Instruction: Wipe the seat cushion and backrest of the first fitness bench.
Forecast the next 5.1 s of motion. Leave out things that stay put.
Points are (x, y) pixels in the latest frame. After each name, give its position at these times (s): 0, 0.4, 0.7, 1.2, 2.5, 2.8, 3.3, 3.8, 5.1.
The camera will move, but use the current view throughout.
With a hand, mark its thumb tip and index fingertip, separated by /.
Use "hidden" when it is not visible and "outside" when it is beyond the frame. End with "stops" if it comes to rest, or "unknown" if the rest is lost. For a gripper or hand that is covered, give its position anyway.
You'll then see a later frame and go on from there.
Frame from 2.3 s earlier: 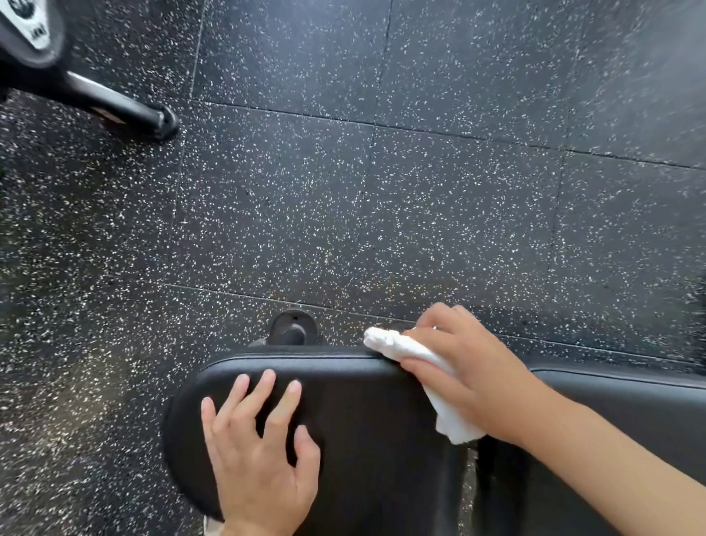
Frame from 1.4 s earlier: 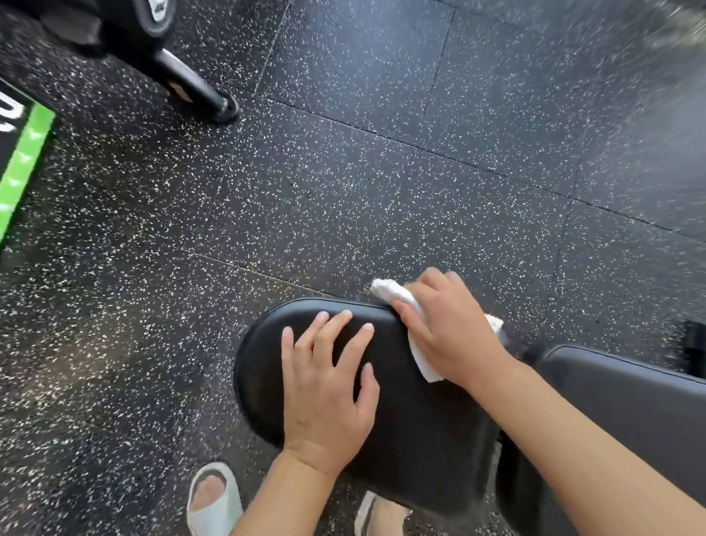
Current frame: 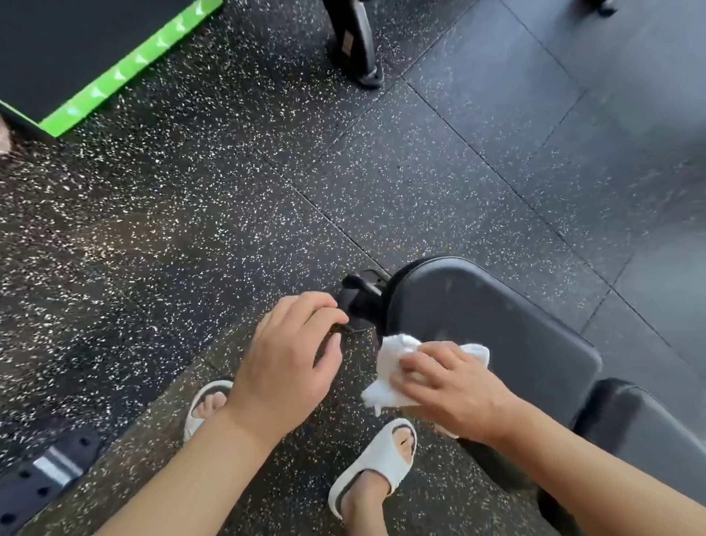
white cleaning wipe: (404, 370) (476, 289) (460, 386) (500, 337) (579, 381) (537, 441) (547, 445) (530, 460) (415, 376)
left hand: (333, 335)/(341, 322) (401, 318)/(414, 305) (436, 305)/(450, 295) (448, 313)/(471, 296) (511, 374)/(541, 363) (512, 374)/(539, 364) (508, 373)/(541, 367) (505, 378)/(539, 369) (494, 387)/(517, 411)
right hand: (409, 387)/(400, 371) (482, 262)/(484, 261) (460, 395)/(456, 383) (485, 342)/(496, 328) (600, 381)/(601, 372) (531, 441)/(552, 436) (553, 440)/(562, 441) (533, 460)/(546, 463) (406, 372)/(426, 396)

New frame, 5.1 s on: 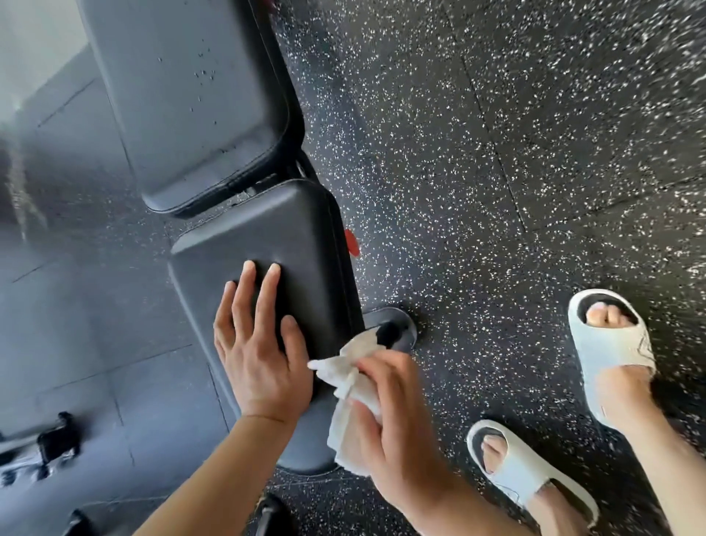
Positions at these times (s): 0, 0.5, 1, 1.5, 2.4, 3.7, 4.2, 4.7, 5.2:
white cleaning wipe: (353, 393) (326, 271) (322, 279) (318, 287) (223, 261) (199, 169) (189, 173) (153, 184) (197, 150)
left hand: (279, 318)/(269, 272) (281, 316)/(268, 271) (282, 316)/(269, 270) (286, 321)/(269, 272) (291, 316)/(249, 286) (213, 236)/(200, 234) stops
right hand: (360, 396)/(353, 361) (335, 258)/(336, 236) (331, 266)/(331, 247) (326, 299)/(304, 283) (217, 260)/(203, 265) (199, 178)/(191, 176) (191, 178)/(187, 177) (142, 194)/(141, 194) (196, 154)/(190, 164)

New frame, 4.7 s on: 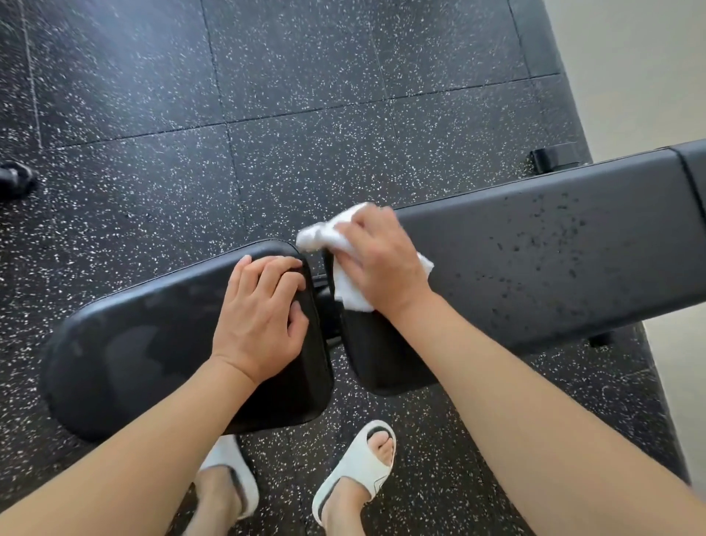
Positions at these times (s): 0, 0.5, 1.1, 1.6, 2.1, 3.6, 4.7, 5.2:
white cleaning wipe: (351, 252) (369, 314) (344, 259) (419, 298) (431, 308) (506, 248) (442, 296) (516, 281)
left hand: (293, 304)/(297, 284) (294, 305)/(297, 287) (294, 304)/(297, 285) (364, 321)/(365, 289) (382, 313)/(364, 288) stops
right hand: (343, 241)/(345, 234) (365, 313)/(360, 298) (344, 253)/(343, 246) (422, 293)/(414, 284) (432, 308)/(425, 302) (510, 240)/(495, 228) (447, 293)/(435, 283) (523, 276)/(513, 263)

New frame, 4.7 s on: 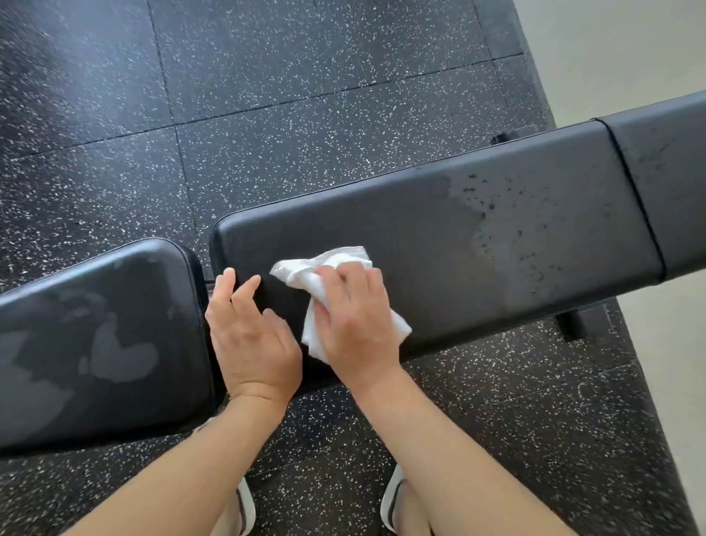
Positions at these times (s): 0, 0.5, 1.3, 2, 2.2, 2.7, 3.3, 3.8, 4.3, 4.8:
white cleaning wipe: (329, 292) (413, 272) (224, 243) (365, 230) (384, 284) (457, 239) (513, 152) (485, 165) (431, 193) (482, 216)
left hand: (263, 315)/(248, 283) (264, 312)/(251, 284) (161, 314)/(171, 288) (263, 282)/(279, 258) (314, 255)/(330, 231) (379, 232)/(373, 206) stops
right hand: (332, 288)/(324, 277) (419, 266)/(409, 252) (223, 233)/(225, 227) (368, 220)/(364, 213) (382, 285)/(374, 270) (458, 237)/(452, 227) (527, 134)/(521, 141) (492, 157)/(468, 133) (436, 195)/(430, 188) (482, 214)/(471, 196)

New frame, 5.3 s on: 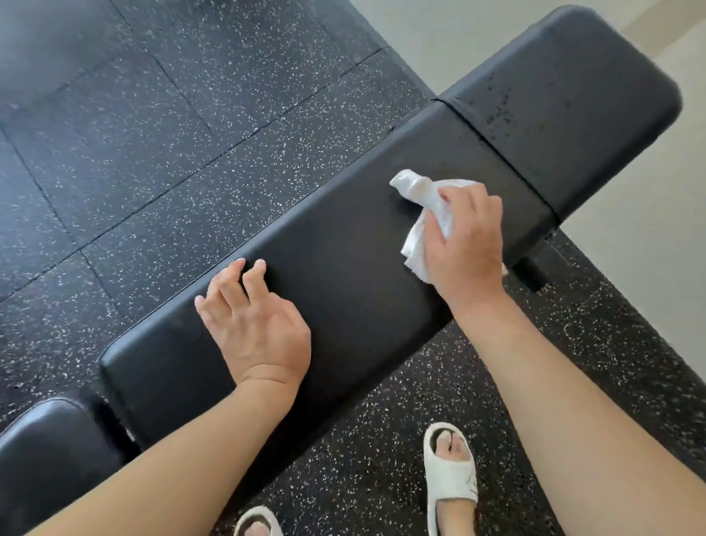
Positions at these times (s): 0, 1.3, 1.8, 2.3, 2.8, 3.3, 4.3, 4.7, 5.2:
white cleaning wipe: (432, 219) (435, 191) (352, 226) (420, 161) (460, 211) (404, 127) (284, 212) (363, 155) (250, 243)
left hand: (268, 299)/(253, 271) (291, 294)/(275, 263) (291, 294)/(275, 262) (290, 295)/(276, 262) (290, 296)/(273, 263) (291, 295)/(272, 267) (290, 295)/(273, 267) (294, 300)/(279, 264) (244, 311)/(241, 284)
right hand: (444, 220)/(441, 208) (446, 185)/(431, 172) (351, 222)/(343, 212) (430, 153)/(421, 145) (464, 207)/(452, 201) (405, 108)/(403, 111) (272, 198)/(287, 200) (354, 139)/(369, 149) (225, 227)/(254, 236)

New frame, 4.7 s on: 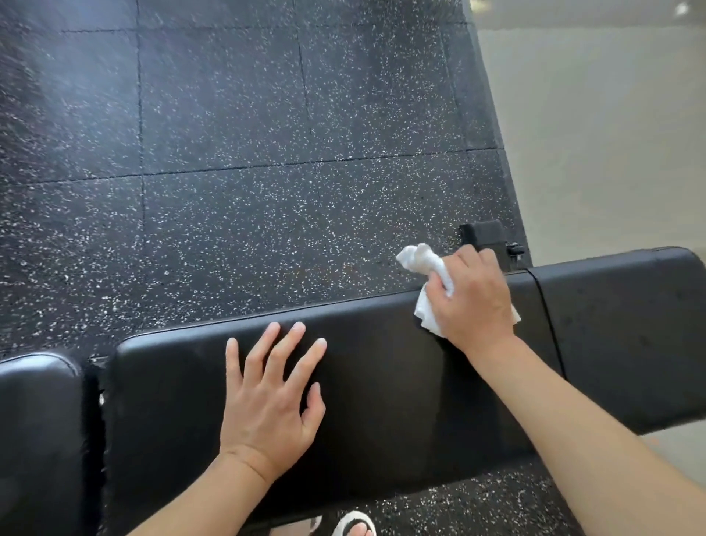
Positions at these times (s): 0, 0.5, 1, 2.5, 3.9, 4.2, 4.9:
white cleaning wipe: (441, 287) (302, 311) (474, 282) (294, 313) (128, 342) (113, 447) (151, 464)
left hand: (310, 385)/(316, 341) (264, 379)/(274, 346) (338, 352)/(323, 330) (226, 394)/(231, 352) (147, 450)/(121, 408) (43, 524)/(72, 493) (55, 456)/(83, 427)
right hand: (443, 271)/(449, 285) (289, 287)/(308, 302) (470, 263)/(486, 277) (284, 296)/(297, 305) (113, 324)/(141, 330) (101, 481)/(111, 457) (136, 490)/(130, 465)

